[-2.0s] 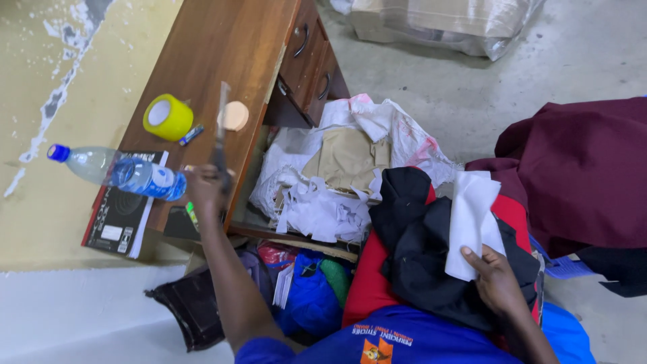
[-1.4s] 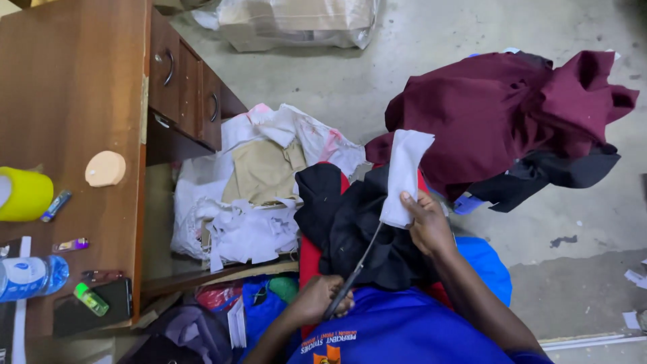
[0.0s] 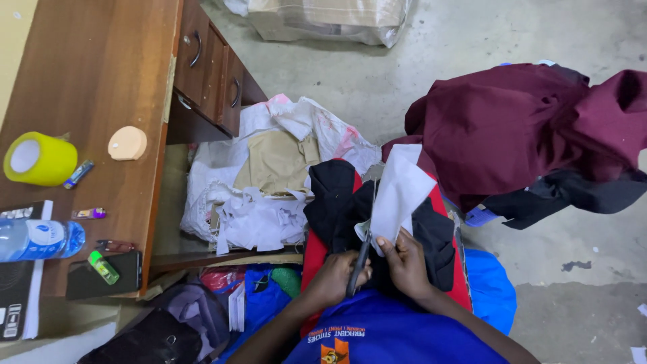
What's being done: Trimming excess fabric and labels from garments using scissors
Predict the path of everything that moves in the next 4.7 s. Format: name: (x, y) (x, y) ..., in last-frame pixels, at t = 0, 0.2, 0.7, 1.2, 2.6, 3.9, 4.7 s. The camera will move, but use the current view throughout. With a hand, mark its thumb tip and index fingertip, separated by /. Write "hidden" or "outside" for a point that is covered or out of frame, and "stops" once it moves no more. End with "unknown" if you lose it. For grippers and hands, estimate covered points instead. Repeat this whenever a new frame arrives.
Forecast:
black-handled scissors: (367, 240) (363, 234) (351, 228) (348, 242) (357, 248) (357, 252) (367, 251)
white backing fabric piece: (398, 195) (390, 197) (395, 214) (411, 223) (401, 233) (426, 213) (423, 229)
black garment with embroidered label: (374, 222) (379, 225) (379, 240) (381, 234) (380, 235) (376, 221) (350, 226)
left hand: (369, 274)/(368, 271) (370, 265)/(369, 264) (335, 256)/(334, 247) (319, 263)/(321, 236) (336, 276)/(337, 269) (343, 287)/(343, 275) (347, 291)/(346, 274)
right hand: (381, 239)/(380, 244) (379, 241)/(375, 244) (396, 235)/(395, 208) (409, 211)/(407, 213) (397, 240)/(394, 225) (427, 227)/(422, 212) (420, 247)/(418, 233)

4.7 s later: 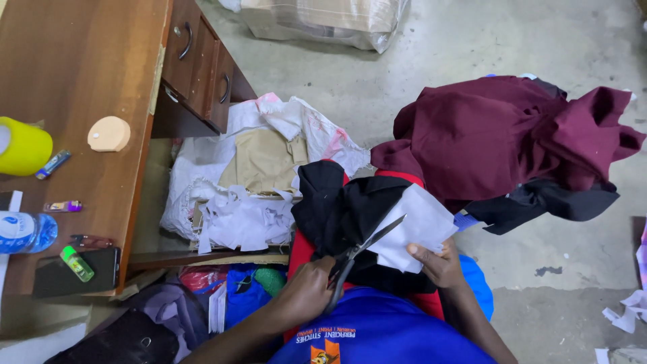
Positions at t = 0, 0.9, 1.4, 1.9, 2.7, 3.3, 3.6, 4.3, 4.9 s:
black-handled scissors: (357, 251) (365, 240) (326, 229) (374, 221) (375, 199) (368, 251) (367, 264) (374, 245) (340, 215)
white backing fabric piece: (412, 230) (408, 253) (453, 219) (446, 246) (427, 237) (412, 230) (419, 229) (409, 243) (407, 241)
black garment with embroidered label: (356, 220) (386, 225) (386, 225) (400, 224) (377, 231) (371, 231) (370, 227) (361, 222) (365, 217)
left hand: (337, 290)/(336, 273) (346, 271)/(343, 270) (332, 256)/(332, 250) (381, 251)/(378, 239) (380, 221)/(375, 213) (361, 280)/(359, 275) (355, 298)/(354, 294) (361, 276)/(355, 272) (351, 242)/(350, 227)
right hand: (409, 247)/(407, 234) (411, 261)/(422, 230) (444, 218)/(459, 199) (433, 233)/(430, 216) (422, 247)/(415, 241) (408, 202)/(409, 203) (421, 202)/(421, 204) (405, 220)/(405, 229) (399, 233)/(397, 221)

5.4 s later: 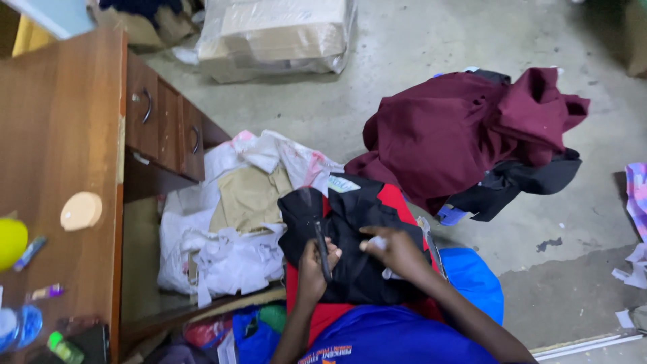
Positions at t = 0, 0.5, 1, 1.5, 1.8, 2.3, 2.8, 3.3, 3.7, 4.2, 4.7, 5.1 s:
black-handled scissors: (318, 233) (172, 245) (82, 275) (79, 280) stops
white backing fabric piece: (382, 253) (369, 274) (341, 269) (274, 236) (272, 241) hidden hidden hidden hidden hidden hidden hidden
black garment with embroidered label: (351, 238) (351, 238) (351, 238) (351, 238) (354, 227) (349, 225) (342, 214) stops
left hand: (339, 253)/(330, 242) (189, 264)/(171, 263) (103, 279)/(103, 284) (279, 250)/(273, 224) (261, 244)/(270, 231) (264, 239)/(258, 234) (303, 211)/(298, 204) (272, 229)/(274, 228) (290, 240)/(288, 240) (274, 226)/(274, 228) (268, 229)/(270, 227) (271, 239)/(273, 238)
right hand: (364, 248)/(361, 232) (366, 225)/(365, 255) (340, 224)/(350, 247) (288, 245)/(291, 248) (271, 244)/(275, 217) (293, 209)/(295, 213) (291, 208)/(292, 212) (297, 210)/(298, 213) (298, 212)/(299, 215) (297, 211)/(298, 215) (293, 210)/(294, 213) (291, 210)/(293, 213)

